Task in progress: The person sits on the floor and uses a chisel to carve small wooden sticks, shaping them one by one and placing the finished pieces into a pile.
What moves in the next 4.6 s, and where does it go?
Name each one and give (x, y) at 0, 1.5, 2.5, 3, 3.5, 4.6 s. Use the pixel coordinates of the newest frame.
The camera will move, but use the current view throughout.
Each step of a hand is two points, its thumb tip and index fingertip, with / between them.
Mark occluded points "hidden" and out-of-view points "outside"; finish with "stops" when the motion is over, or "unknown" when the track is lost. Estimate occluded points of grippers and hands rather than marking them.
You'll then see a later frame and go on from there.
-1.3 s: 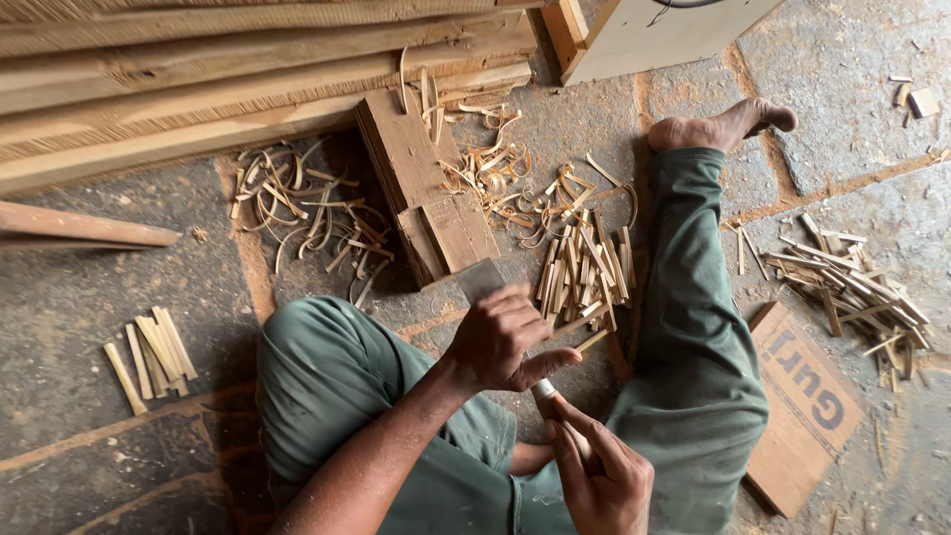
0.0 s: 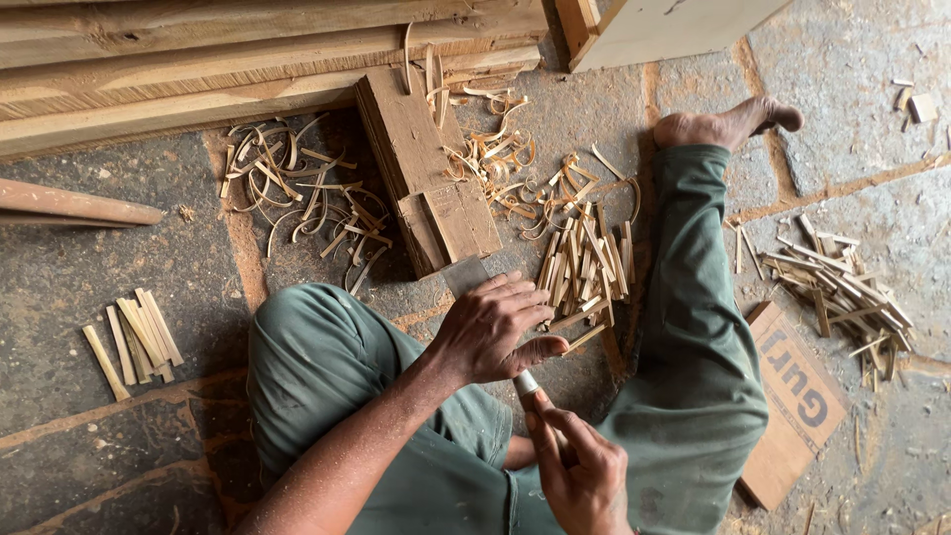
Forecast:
wide chisel with wooden handle: (513, 357) (528, 347) (508, 336) (485, 276) (480, 274) (498, 274)
small flat wooden stick: (437, 227) (437, 227) (437, 227) (437, 227) hidden (478, 232)
left hand: (559, 355)/(544, 311) (564, 353)/(536, 323) (550, 325)/(551, 277) (527, 249)/(534, 194) (466, 223)/(463, 198) (467, 244)/(459, 231)
right hand: (535, 421)/(534, 411) (555, 417)/(564, 387) (530, 405)/(534, 394) (503, 336)/(506, 332) (501, 328)/(502, 313) (508, 330)/(512, 322)

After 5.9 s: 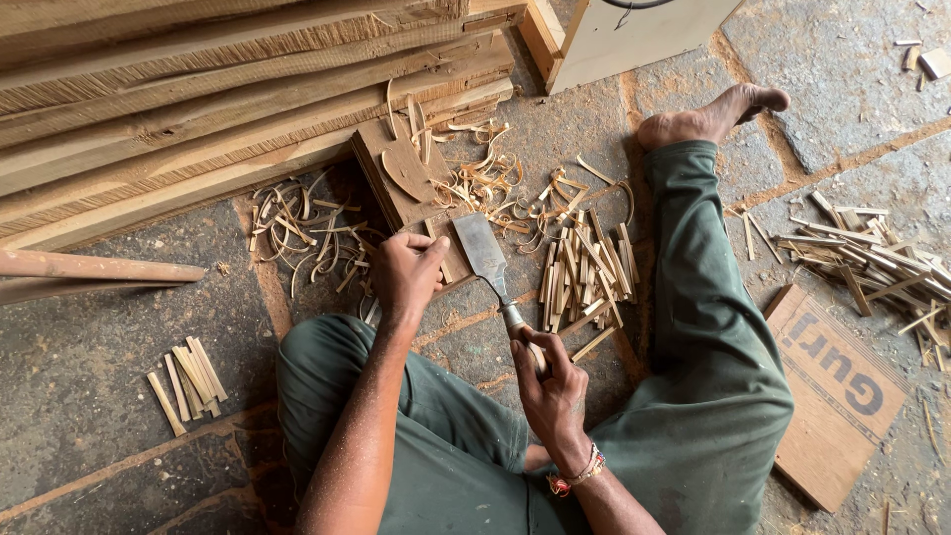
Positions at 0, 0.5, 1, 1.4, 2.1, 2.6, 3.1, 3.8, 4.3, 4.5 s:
wide chisel with wooden handle: (499, 290) (503, 289) (530, 357) (529, 363) (515, 346) (487, 291) (507, 297) (515, 297) (523, 366) (523, 364)
left hand: (439, 243)/(431, 248) (445, 236)/(432, 243) (567, 351)/(551, 333) (562, 347)/(539, 342) (551, 336)/(555, 291) (524, 265)/(526, 218) (454, 246)/(443, 257) (459, 238)/(454, 242) (559, 355)/(535, 346) (557, 345)/(540, 346)
right hand: (519, 346)/(523, 336) (523, 344)/(527, 335) (564, 415)/(568, 386) (557, 421)/(561, 397) (535, 406)/(542, 394) (504, 346)/(506, 337) (527, 350)/(532, 337) (539, 358)/(544, 344) (554, 428)/(557, 407) (550, 425)/(553, 405)

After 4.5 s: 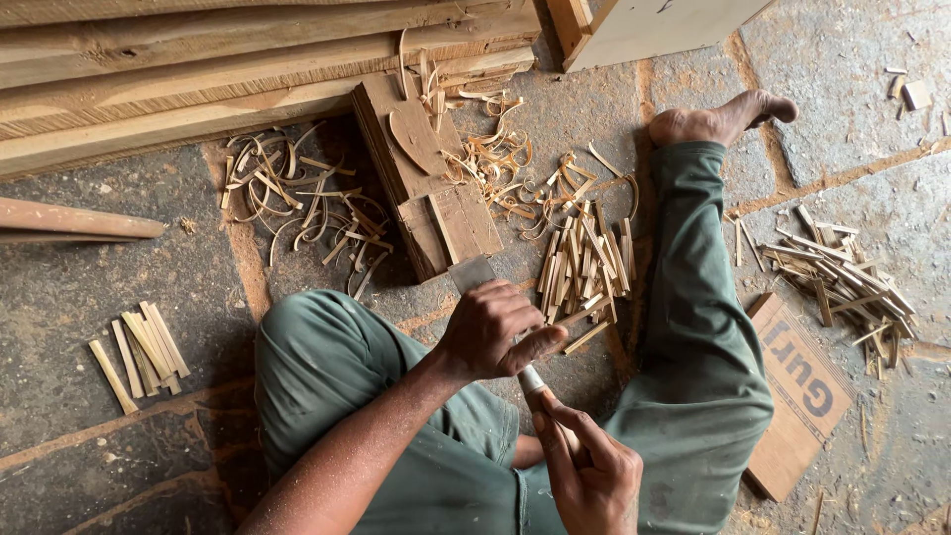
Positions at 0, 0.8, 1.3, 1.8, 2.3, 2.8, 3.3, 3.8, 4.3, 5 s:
wide chisel with wooden handle: (519, 355) (498, 315) (478, 268) (505, 278) (508, 277) (521, 350) (512, 350) (501, 325) (479, 274) (493, 269)
left hand: (558, 340)/(533, 336) (539, 287)/(542, 247) (515, 233)/(519, 182) (455, 224)/(436, 230) (440, 225)/(430, 239) (565, 328)/(539, 324) (553, 310)/(543, 292) (538, 288)/(536, 253) (490, 214)/(486, 186) (433, 265)/(424, 258)
right hand: (543, 419)/(547, 399) (514, 374)/(515, 368) (491, 323)/(494, 318) (521, 334)/(526, 323) (522, 335)/(529, 324) (547, 414)/(553, 392) (535, 414)/(540, 405) (522, 387)/(524, 382) (500, 330)/(500, 321) (506, 323)/(512, 316)

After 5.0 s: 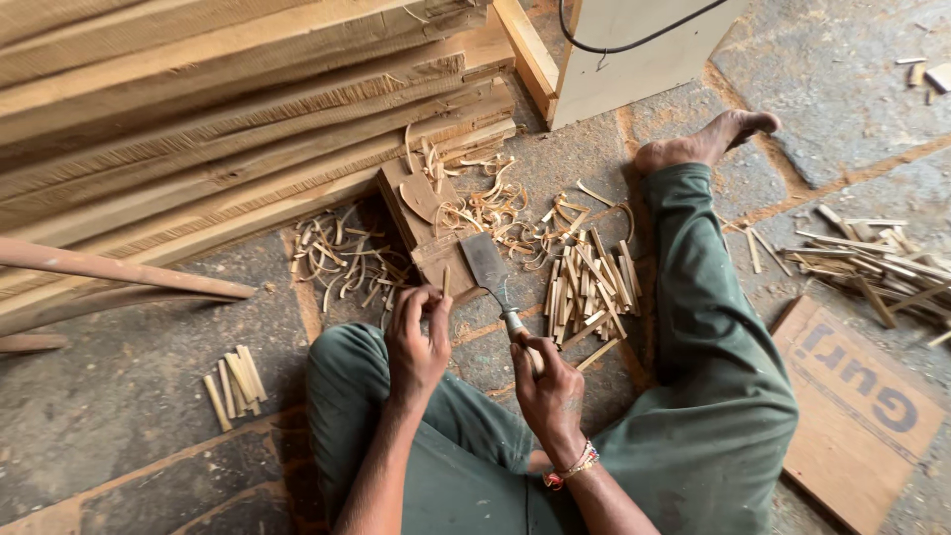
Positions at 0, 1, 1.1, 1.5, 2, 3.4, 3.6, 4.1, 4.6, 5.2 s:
wide chisel with wooden handle: (501, 300) (505, 299) (507, 303) (492, 303) (480, 299) (489, 300) (492, 300) (493, 301) (497, 304) (499, 308)
small flat wooden stick: (446, 285) (212, 396) hidden hidden hidden hidden hidden hidden hidden hidden
small flat wooden stick: hidden hidden hidden hidden (588, 305) (466, 315) (466, 315) (423, 267) (442, 270) (443, 270)
left hand: (445, 300)/(438, 295) (192, 372)/(189, 375) (200, 351)/(195, 355) (548, 281)/(546, 277) (563, 284)/(555, 286) (437, 287)/(451, 284) (434, 288)/(447, 284) (420, 283)/(412, 284) (459, 297)/(442, 298) (456, 305)/(443, 296)
right hand: (517, 347)/(523, 341) (522, 344)/(525, 333) (526, 352)/(528, 330) (497, 359)/(508, 352) (483, 369)/(495, 358) (496, 349)/(513, 336) (499, 348)/(514, 337) (500, 349)/(518, 335) (505, 351)/(525, 337) (508, 354)/(524, 326)

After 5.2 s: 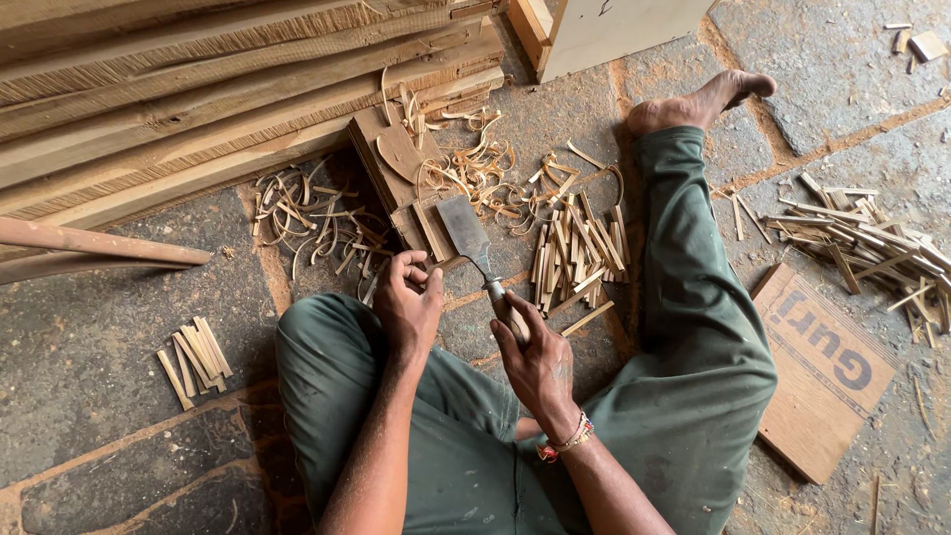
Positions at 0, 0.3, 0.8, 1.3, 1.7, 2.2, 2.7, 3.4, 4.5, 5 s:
wide chisel with wooden handle: (486, 273) (506, 294) (508, 348) (509, 349) (504, 335) (481, 284) (515, 346) (510, 339) (497, 278) (496, 279)
left hand: (439, 270)/(425, 261) (539, 322)/(527, 288) (554, 348)/(511, 344) (554, 347)/(536, 325) (535, 333)/(538, 306) (526, 266)/(521, 233) (556, 355)/(524, 344) (542, 330)/(546, 298) (436, 229)/(426, 233) (432, 234)/(432, 240)
right hand: (496, 322)/(512, 293) (525, 360)/(533, 329) (528, 407)/(536, 373) (527, 402)/(529, 379) (518, 388)/(515, 364) (502, 324)/(504, 310) (539, 398)/(542, 378) (524, 390)/(524, 371) (519, 328)/(522, 317) (512, 327)/(517, 317)

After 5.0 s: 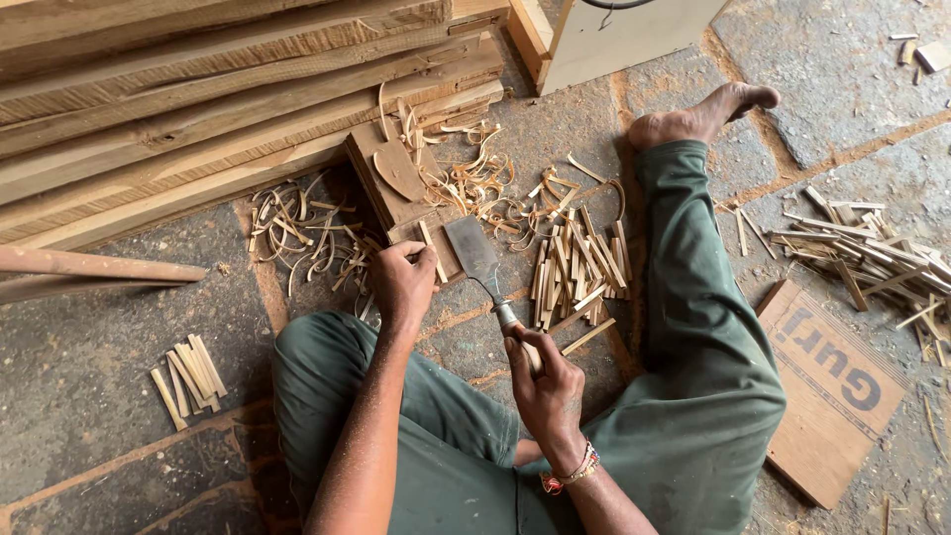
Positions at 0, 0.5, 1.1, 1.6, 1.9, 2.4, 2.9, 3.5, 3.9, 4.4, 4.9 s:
wide chisel with wooden handle: (495, 293) (494, 292) (496, 293) (495, 293) (495, 293) (493, 294) (492, 294) (490, 293) (491, 292) (489, 293) (515, 288)
small flat wooden stick: (432, 253) (431, 252) (436, 247) (432, 254) (431, 253) (428, 253) (426, 254) (426, 260) (425, 257) (445, 240) (444, 235)
left hand: (431, 247)/(431, 253) (433, 249)/(425, 254) (432, 245)/(428, 248) (432, 251)/(427, 261) (429, 259)/(428, 267) (436, 286)/(434, 253) (427, 264)/(426, 262) (423, 260)/(425, 260) (417, 229)/(417, 226) (412, 233)/(420, 224) (423, 213)/(418, 213)

